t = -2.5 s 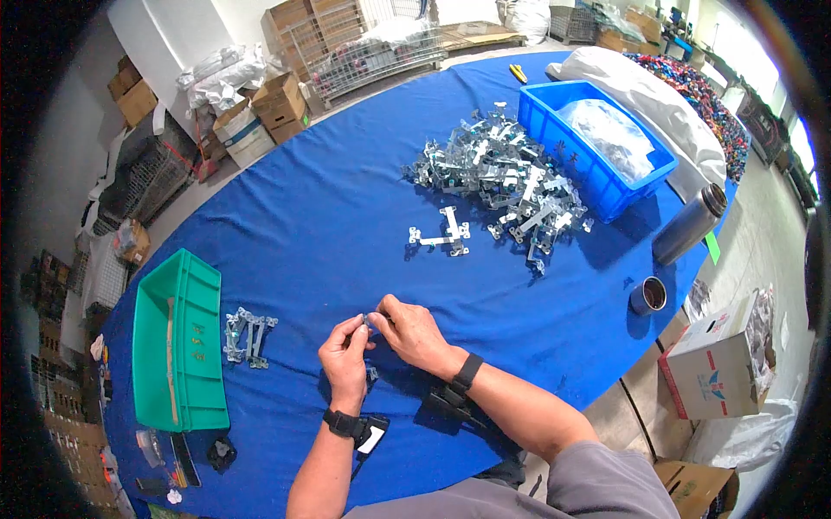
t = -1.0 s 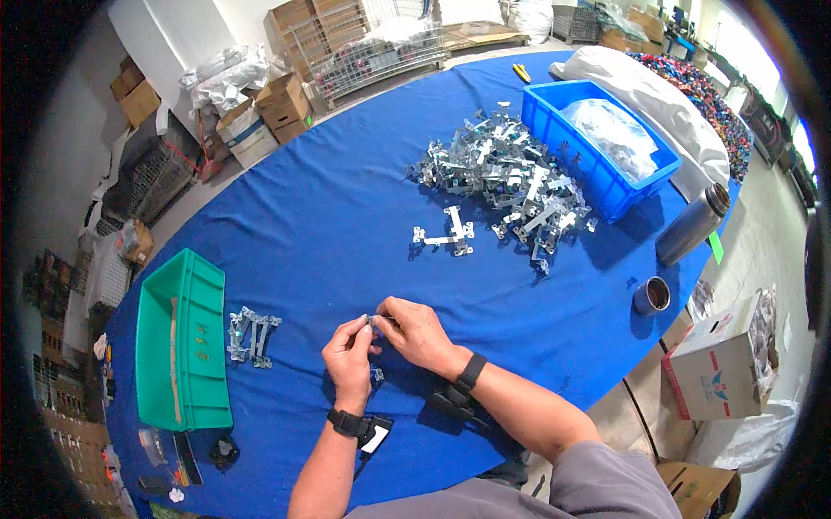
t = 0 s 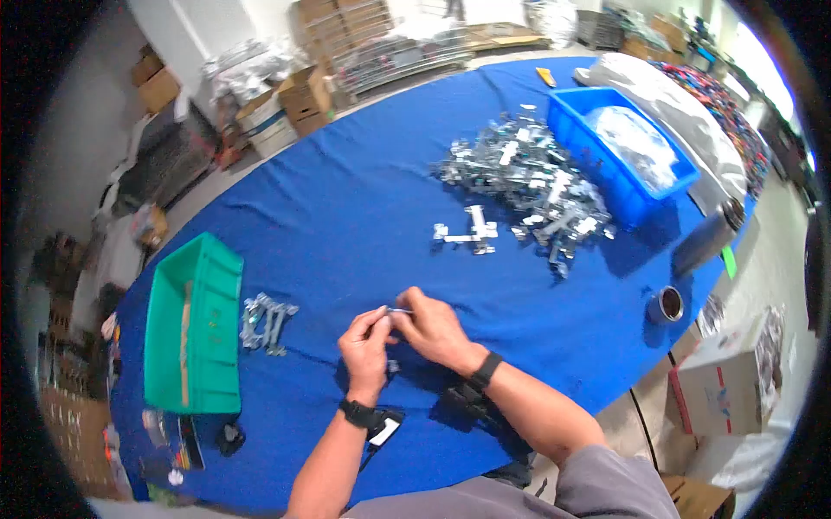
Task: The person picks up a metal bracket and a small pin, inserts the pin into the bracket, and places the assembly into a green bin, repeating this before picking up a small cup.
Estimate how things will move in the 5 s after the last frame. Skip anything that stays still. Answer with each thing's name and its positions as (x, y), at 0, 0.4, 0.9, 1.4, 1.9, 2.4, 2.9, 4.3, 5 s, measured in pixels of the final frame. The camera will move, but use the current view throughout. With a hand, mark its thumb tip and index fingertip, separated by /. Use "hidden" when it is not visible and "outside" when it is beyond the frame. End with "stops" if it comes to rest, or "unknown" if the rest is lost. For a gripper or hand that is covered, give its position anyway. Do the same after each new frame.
silver metal bracket: (390, 339) (381, 340) (282, 330) hidden hidden hidden hidden hidden hidden
thin metal pin tool: (404, 311) (383, 317) (384, 327) (387, 324) (381, 326) (381, 326) (377, 327) (389, 338) (380, 387)
small bunch of metal brackets: (267, 324) (267, 324) (267, 324) (270, 322) (273, 319) (273, 317) (217, 305) (168, 391) (168, 391)
left hand: (386, 318)/(386, 307) (375, 314)/(377, 305) (304, 325)/(308, 310) (283, 327)/(238, 294) (280, 327)/(256, 290) (272, 324)/(255, 294) (223, 314)/(209, 275) (267, 480)/(264, 433) (451, 505)/(480, 489)
right hand: (396, 311)/(406, 307) (400, 300)/(419, 314) (398, 304)/(419, 316) (397, 305)/(417, 316) (396, 307)/(414, 317) (396, 307)/(415, 317) (396, 307)/(415, 317) (395, 328)/(403, 322) (622, 359)/(662, 343)

